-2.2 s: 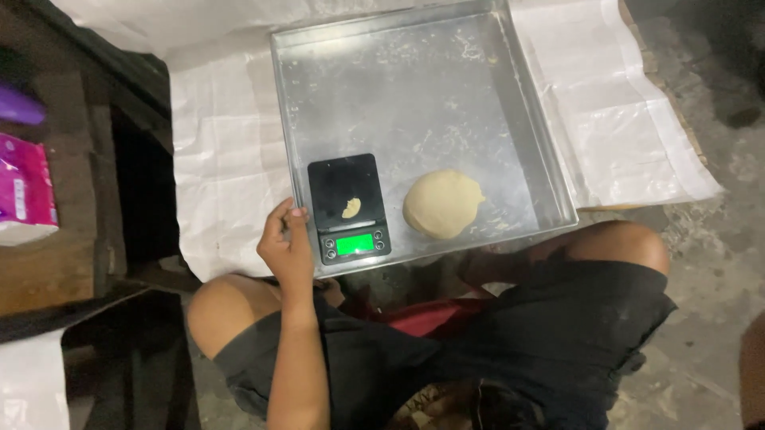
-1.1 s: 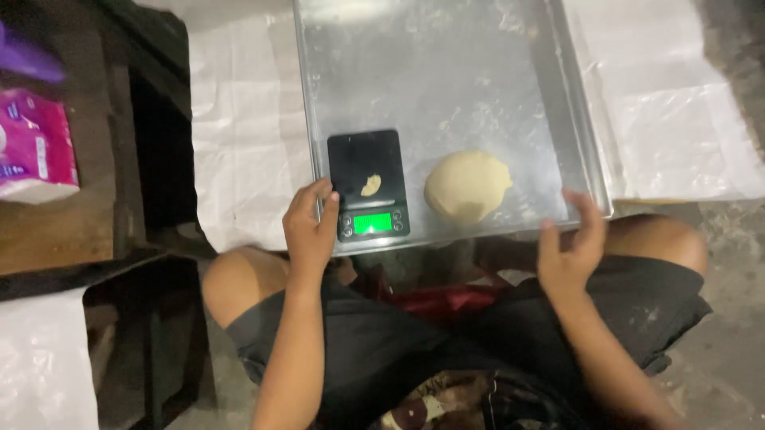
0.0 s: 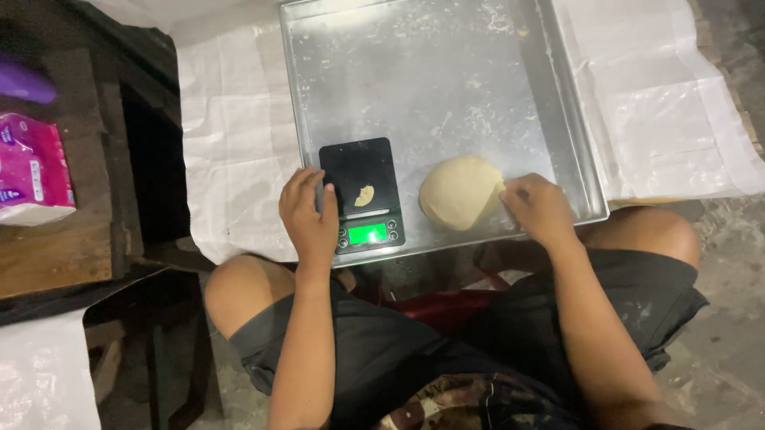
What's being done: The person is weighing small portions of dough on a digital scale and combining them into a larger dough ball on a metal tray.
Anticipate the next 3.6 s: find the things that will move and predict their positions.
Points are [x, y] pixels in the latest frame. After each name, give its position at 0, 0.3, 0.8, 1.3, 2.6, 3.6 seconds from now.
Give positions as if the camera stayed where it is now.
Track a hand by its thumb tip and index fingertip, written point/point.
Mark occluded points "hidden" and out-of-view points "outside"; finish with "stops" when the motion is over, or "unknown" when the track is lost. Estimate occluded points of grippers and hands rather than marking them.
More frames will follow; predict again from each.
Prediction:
left hand: [329, 184]/[325, 173] [317, 184]/[313, 174] [314, 181]/[310, 171] [315, 180]/[313, 171] [314, 181]/[313, 172] [328, 188]/[327, 178]
right hand: [504, 192]/[508, 187] [527, 176]/[524, 177] [372, 188]/[373, 188] [394, 178]/[393, 181] [412, 180]/[409, 175] [503, 197]/[509, 188]

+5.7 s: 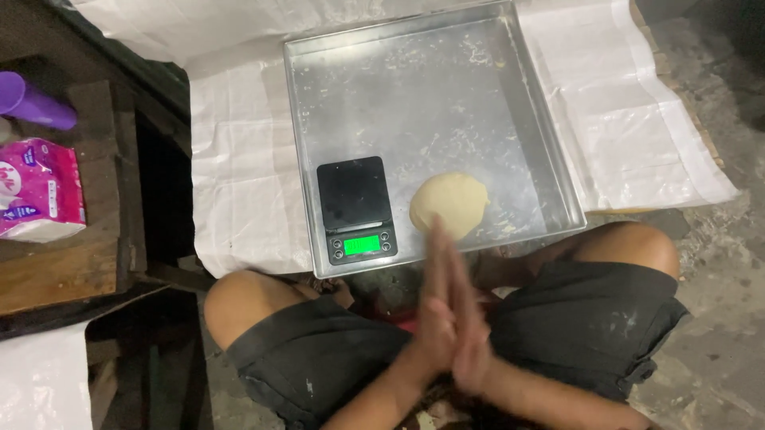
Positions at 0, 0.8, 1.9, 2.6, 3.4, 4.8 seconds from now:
small dough portion: hidden hidden [497, 40] [498, 17] stops
left hand: [427, 304]/[438, 225] [467, 265]/[455, 221] [284, 207]/[269, 188] [301, 207]/[287, 190] [315, 202]/[303, 186] [452, 280]/[465, 219]
right hand: [486, 291]/[452, 260] [487, 267]/[439, 249] [535, 49]/[501, 61] [494, 40]/[495, 32] [492, 39]/[500, 30] [484, 275]/[484, 256]

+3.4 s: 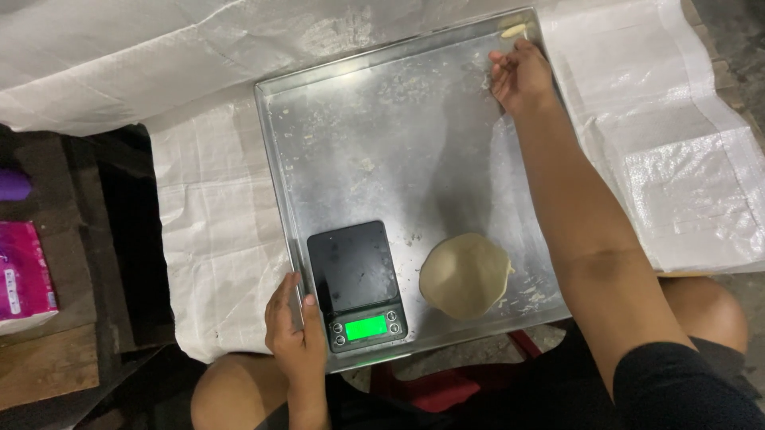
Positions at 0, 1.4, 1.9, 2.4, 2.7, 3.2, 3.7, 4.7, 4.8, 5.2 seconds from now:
left hand: [306, 296]/[291, 275] outside/[498, 392] outside/[473, 393] outside/[452, 353] [498, 397]/[488, 418] [466, 333]/[462, 329] [496, 335]/[496, 326] [468, 327]/[481, 295] [465, 327]/[481, 294] [455, 330]/[479, 287]
right hand: [509, 55]/[517, 39] [514, 391]/[518, 390] outside outside [482, 373]/[496, 389] [500, 316]/[484, 289] [530, 283]/[517, 255] [507, 258]/[507, 247] [500, 260]/[505, 245] [509, 269]/[509, 263]

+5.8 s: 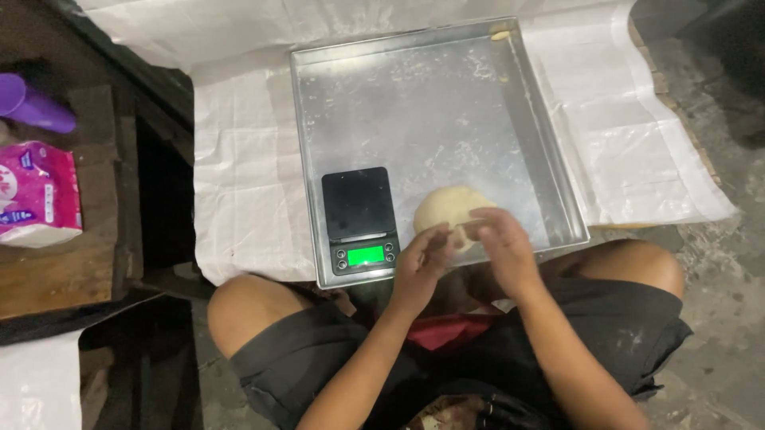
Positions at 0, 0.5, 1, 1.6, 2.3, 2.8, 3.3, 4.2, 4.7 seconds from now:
small dough portion: [459, 233] [389, 209] [353, 204] stops
left hand: [455, 248]/[448, 226] [390, 218]/[385, 212] [315, 218]/[312, 208] [306, 217]/[309, 210] stops
right hand: [479, 229]/[474, 212] [481, 223]/[489, 211] [486, 223]/[494, 212] [490, 221]/[495, 220] [495, 221]/[496, 221] [500, 220]/[501, 220] [427, 209]/[425, 207] [482, 205]/[486, 190] [490, 223]/[497, 219]

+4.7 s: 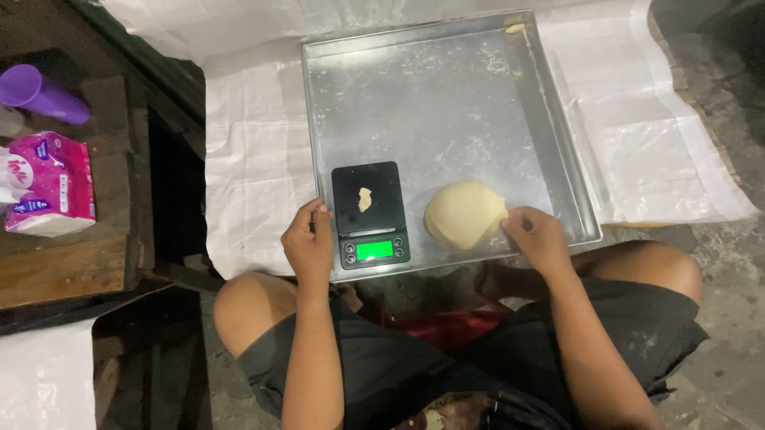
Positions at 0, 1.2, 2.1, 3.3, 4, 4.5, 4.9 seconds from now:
right hand: [502, 220]/[509, 217] [412, 198]/[410, 198] [474, 206]/[477, 193] [529, 205]/[527, 205] [369, 193]/[370, 191] [454, 206]/[451, 202] [531, 225]/[531, 219]

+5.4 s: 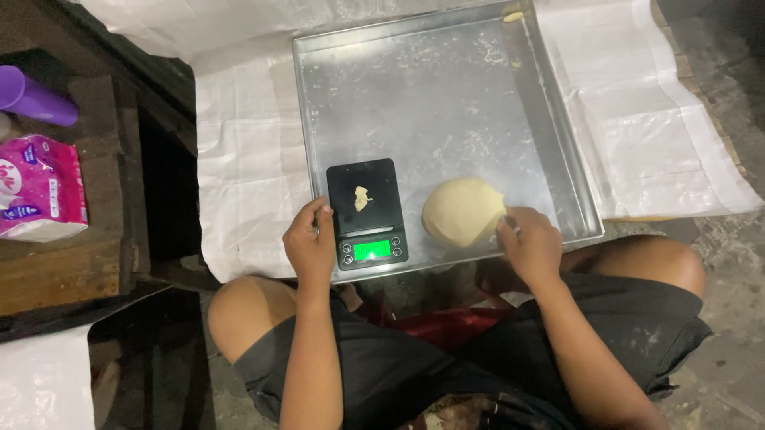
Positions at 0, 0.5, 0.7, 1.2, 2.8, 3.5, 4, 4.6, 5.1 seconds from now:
small dough portion: [361, 198] [361, 198] [361, 198] [361, 198] hidden [538, 205] hidden hidden [541, 209]
left hand: [323, 204]/[324, 198] [326, 204]/[326, 198] [326, 203]/[326, 197] [363, 205]/[351, 179] [499, 266]/[480, 219] [391, 256]/[377, 222] [425, 260]/[422, 242] [498, 241]/[487, 201] [433, 228]/[426, 195]
right hand: [499, 223]/[508, 215] [505, 215]/[512, 213] [506, 213]/[512, 213] [513, 210]/[525, 195] [490, 258]/[503, 239] [570, 185]/[559, 180] [497, 197]/[505, 181] [503, 201]/[504, 195] [477, 212]/[492, 173]

